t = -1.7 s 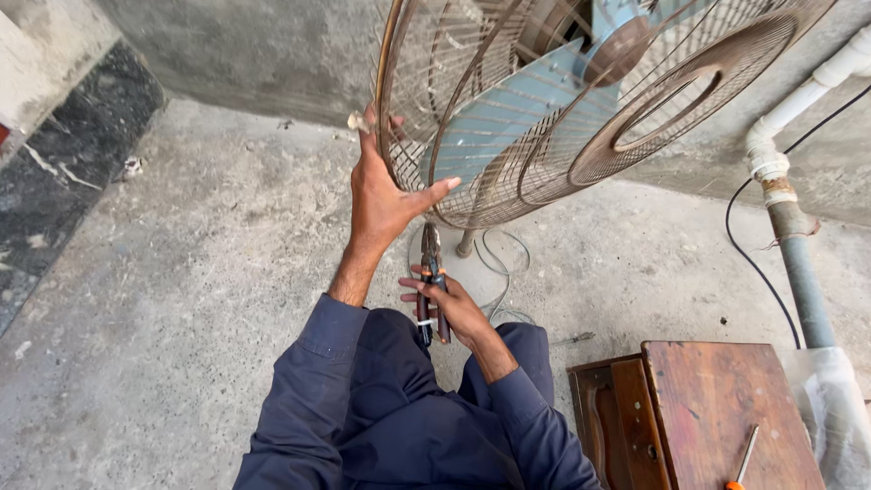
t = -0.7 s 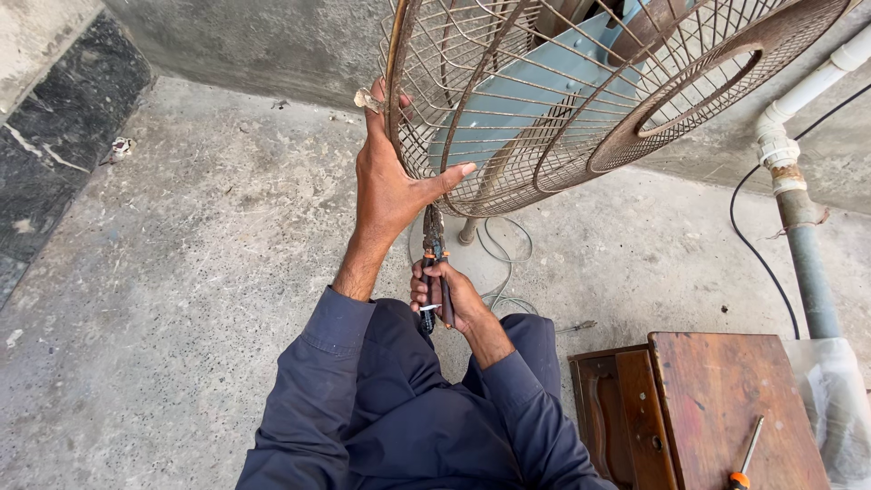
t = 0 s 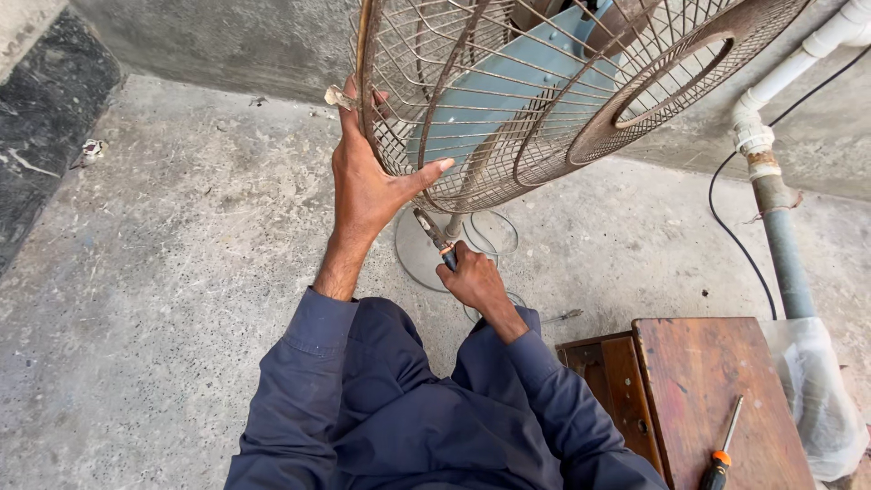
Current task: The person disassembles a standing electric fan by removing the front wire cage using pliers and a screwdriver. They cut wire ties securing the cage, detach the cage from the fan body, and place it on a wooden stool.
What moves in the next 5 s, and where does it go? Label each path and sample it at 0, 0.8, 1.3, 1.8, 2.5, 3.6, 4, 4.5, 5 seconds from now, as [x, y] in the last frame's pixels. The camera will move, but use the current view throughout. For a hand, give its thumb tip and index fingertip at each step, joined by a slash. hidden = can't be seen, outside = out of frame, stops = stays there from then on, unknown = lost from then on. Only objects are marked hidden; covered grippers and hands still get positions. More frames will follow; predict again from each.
pliers with dark handles: [444, 246] [600, 192] [537, 152] [539, 149] [544, 155] [497, 265] [490, 246] [490, 236] [492, 236]
front wire fan cage: [626, 71] [625, 88] [598, 86] [593, 87] [588, 88] [571, 90] [571, 96] stops
standing fan with blue blades: [606, 34] [590, 45] [571, 35] [573, 45] stops
left hand: [446, 165]/[356, 78] [418, 150]/[345, 57] [366, 111]/[310, 8] [387, 180]/[322, 142] [457, 195]/[418, 166] [456, 187]/[423, 165] stops
right hand: [445, 268]/[457, 260] [559, 198]/[602, 179] [521, 160]/[561, 133] [520, 160]/[562, 133] [521, 161]/[564, 136] [486, 270]/[488, 269] [481, 249]/[484, 245] [481, 236]/[483, 230] [483, 234]/[481, 235]

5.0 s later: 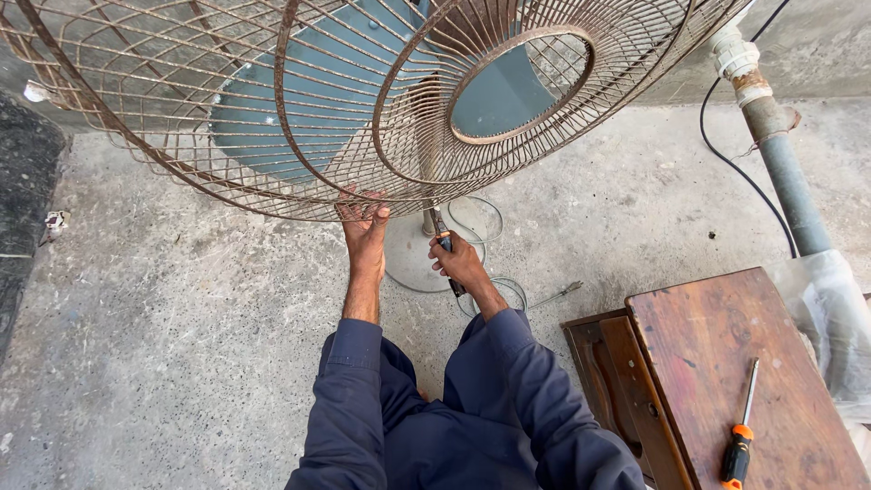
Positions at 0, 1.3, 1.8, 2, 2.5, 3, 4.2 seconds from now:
pliers with dark handles: [445, 245] [470, 231] [479, 245] [486, 255] [559, 88] [541, 65] [525, 85]
front wire fan cage: [493, 82] [491, 79] [486, 76] [483, 85] [468, 89] [468, 93] [454, 95]
standing fan with blue blades: [465, 30] [465, 30] [461, 16] [461, 25] [448, 44] [444, 46] [434, 60]
left hand: [386, 211]/[353, 186] [383, 211]/[351, 186] [382, 209]/[352, 185] [378, 213]/[352, 187] [378, 217]/[352, 195] [379, 218]/[346, 196] [425, 158]/[318, 62]
right hand: [434, 245]/[434, 246] [466, 237]/[481, 229] [479, 257]/[489, 244] [480, 270]/[498, 254] [488, 78]/[524, 78] [474, 57]/[511, 52] [459, 64]/[491, 66]

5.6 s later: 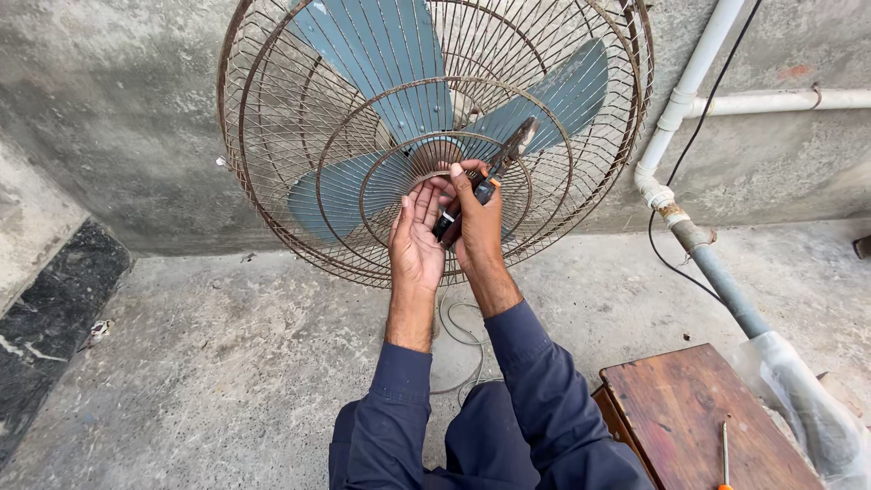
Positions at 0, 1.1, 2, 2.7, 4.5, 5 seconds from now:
pliers with dark handles: [487, 181] [503, 234] [504, 235] [503, 239] [503, 289] [522, 328]
front wire fan cage: [442, 184] [449, 215] [467, 213] [465, 213] hidden hidden
standing fan with blue blades: [435, 161] [453, 171] stops
left hand: [402, 197]/[424, 179] [427, 240]/[440, 245] [451, 122]/outside [451, 137]/outside unknown
right hand: [458, 169]/[462, 166] [472, 219]/[484, 213] [478, 220]/[488, 214] [479, 225]/[487, 219] [490, 279]/[481, 277] [509, 324]/[504, 320]

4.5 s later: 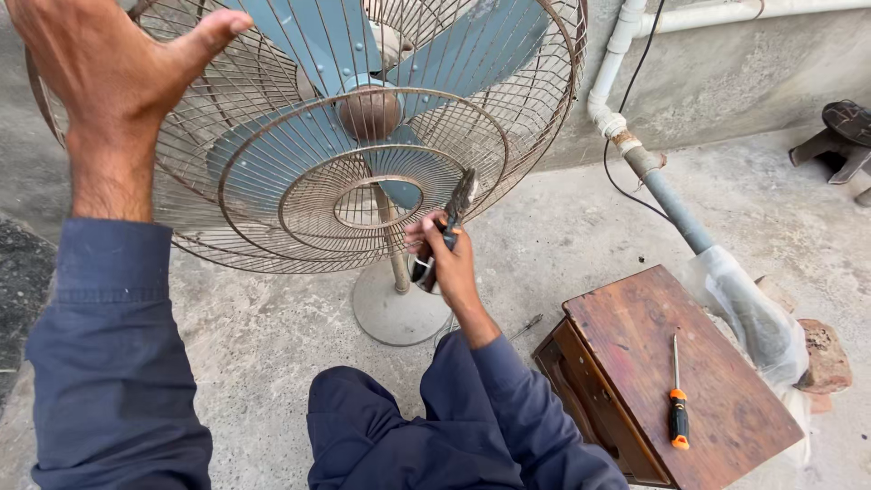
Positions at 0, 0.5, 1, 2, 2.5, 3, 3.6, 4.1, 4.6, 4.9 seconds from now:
pliers with dark handles: [444, 231] [473, 270] [460, 262] [458, 256] [488, 268] [487, 254] [489, 245] stops
front wire fan cage: hidden hidden hidden [369, 157] [361, 156] [356, 158] [353, 158] [350, 159] [341, 161] [338, 162]
right hand: [429, 223]/[421, 223] [460, 267]/[456, 264] [448, 255]/[446, 249] [447, 247]/[444, 242] [478, 267]/[473, 256] [478, 259]/[486, 247] [483, 254]/[492, 244] [483, 251]/[493, 246] [485, 252]/[495, 248] [491, 252]/[501, 246]

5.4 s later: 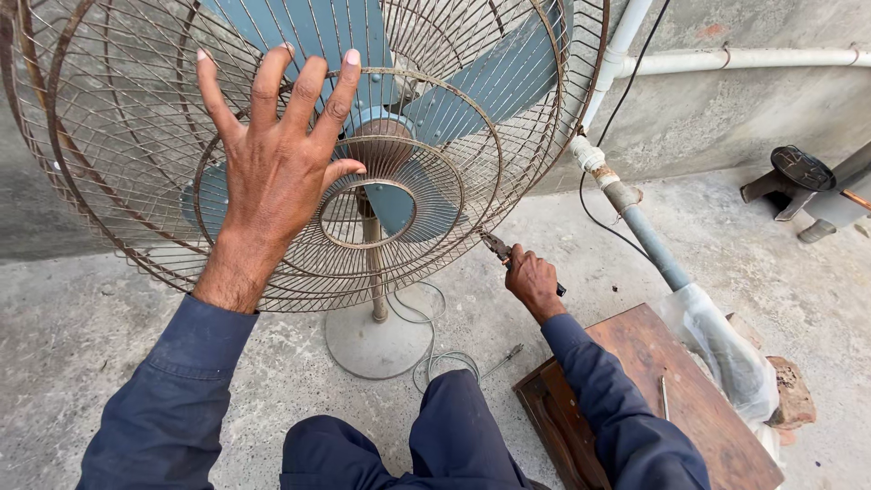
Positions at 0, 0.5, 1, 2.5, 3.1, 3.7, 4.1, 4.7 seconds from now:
pliers with dark handles: [517, 261] [500, 298] [393, 224] [449, 331] [467, 149] [591, 207] [647, 264] [696, 303]
front wire fan cage: [358, 195] [353, 198] [349, 203] [412, 277] [381, 288] [474, 308] [524, 327] [559, 336]
left hand: [361, 175]/[350, 82] [365, 174]/[352, 69] [363, 175]/[351, 69] [310, 101]/[289, 122] [335, 130]/[309, 147] [480, 188]/[449, 195] [553, 223]/[527, 225] [619, 252]/[603, 250]
right hand: [514, 264]/[518, 259] [477, 294]/[488, 292] [366, 218]/[369, 194] [426, 326]/[421, 318] [467, 170]/[467, 107] [580, 227]/[610, 208] [637, 283]/[669, 272] [684, 327]/[706, 314]

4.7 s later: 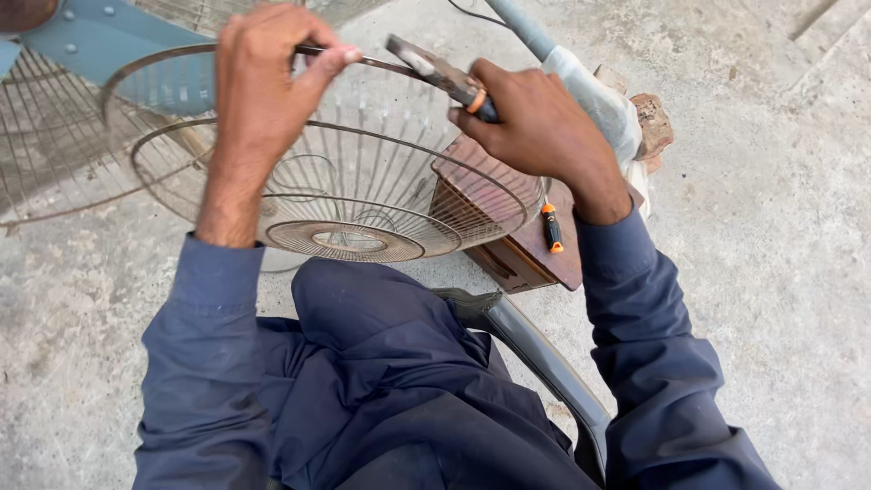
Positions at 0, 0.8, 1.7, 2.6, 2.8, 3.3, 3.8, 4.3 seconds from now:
pliers with dark handles: [460, 87] [525, 203] [597, 222] [606, 201] [596, 195] [580, 220] [577, 216] [583, 213]
front wire fan cage: [333, 184] [448, 221] [495, 222] [502, 214] [501, 209] [498, 214] stops
left hand: [351, 56]/[333, 60] [473, 172]/[462, 168] [529, 191]/[529, 162] [514, 202]/[541, 157] [508, 201]/[533, 157] [493, 208]/[520, 165] stops
right hand: [456, 119]/[475, 96] [517, 216]/[532, 216] [585, 230]/[592, 234] [592, 207]/[607, 217] [581, 204]/[598, 213] [573, 216]/[591, 221] [564, 207]/[594, 213] [528, 224]/[552, 223]

